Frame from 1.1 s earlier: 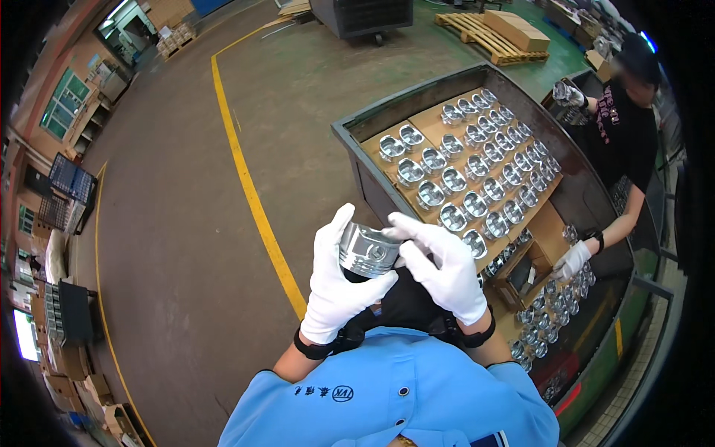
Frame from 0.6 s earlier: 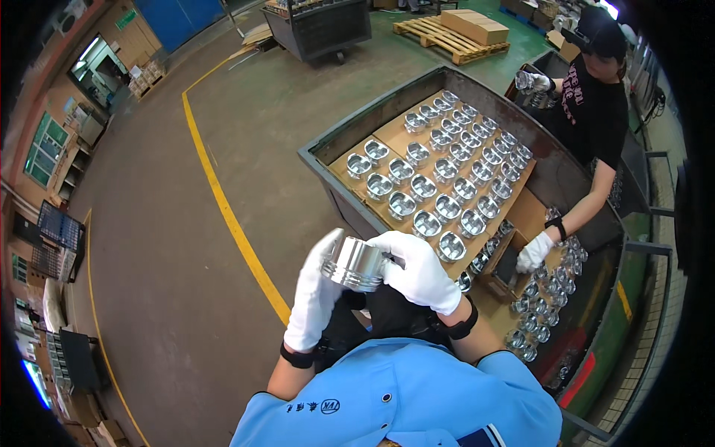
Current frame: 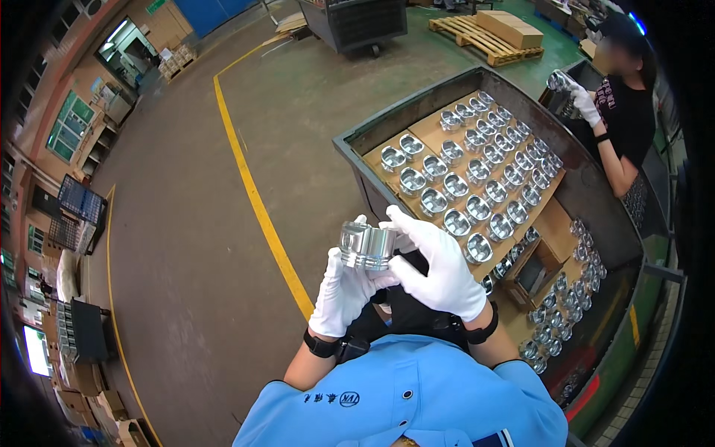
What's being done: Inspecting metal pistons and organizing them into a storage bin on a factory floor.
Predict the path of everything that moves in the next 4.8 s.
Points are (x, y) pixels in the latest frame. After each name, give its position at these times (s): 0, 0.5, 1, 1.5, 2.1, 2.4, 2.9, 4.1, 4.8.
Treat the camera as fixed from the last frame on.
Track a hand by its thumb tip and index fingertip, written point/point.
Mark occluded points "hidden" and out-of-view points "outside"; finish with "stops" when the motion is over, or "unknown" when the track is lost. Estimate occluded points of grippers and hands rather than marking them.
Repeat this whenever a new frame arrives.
shiny metal piston: (366, 246) (363, 251) (359, 259) (355, 262) (323, 271) (339, 264) (350, 262) (482, 176) (435, 141)
left hand: (327, 248)/(364, 222) (346, 270)/(345, 218) (385, 291)/(323, 222) (379, 294)/(319, 225) (328, 310)/(312, 223) (357, 299)/(313, 226) (356, 285)/(339, 230) (442, 247)/(437, 219) (440, 254)/(439, 240)
right hand: (401, 258)/(396, 212) (382, 273)/(384, 218) (375, 276)/(382, 224) (372, 283)/(384, 224) (399, 274)/(414, 220) (409, 266)/(422, 219) (418, 266)/(417, 230) (485, 187)/(500, 184) (435, 152)/(442, 150)

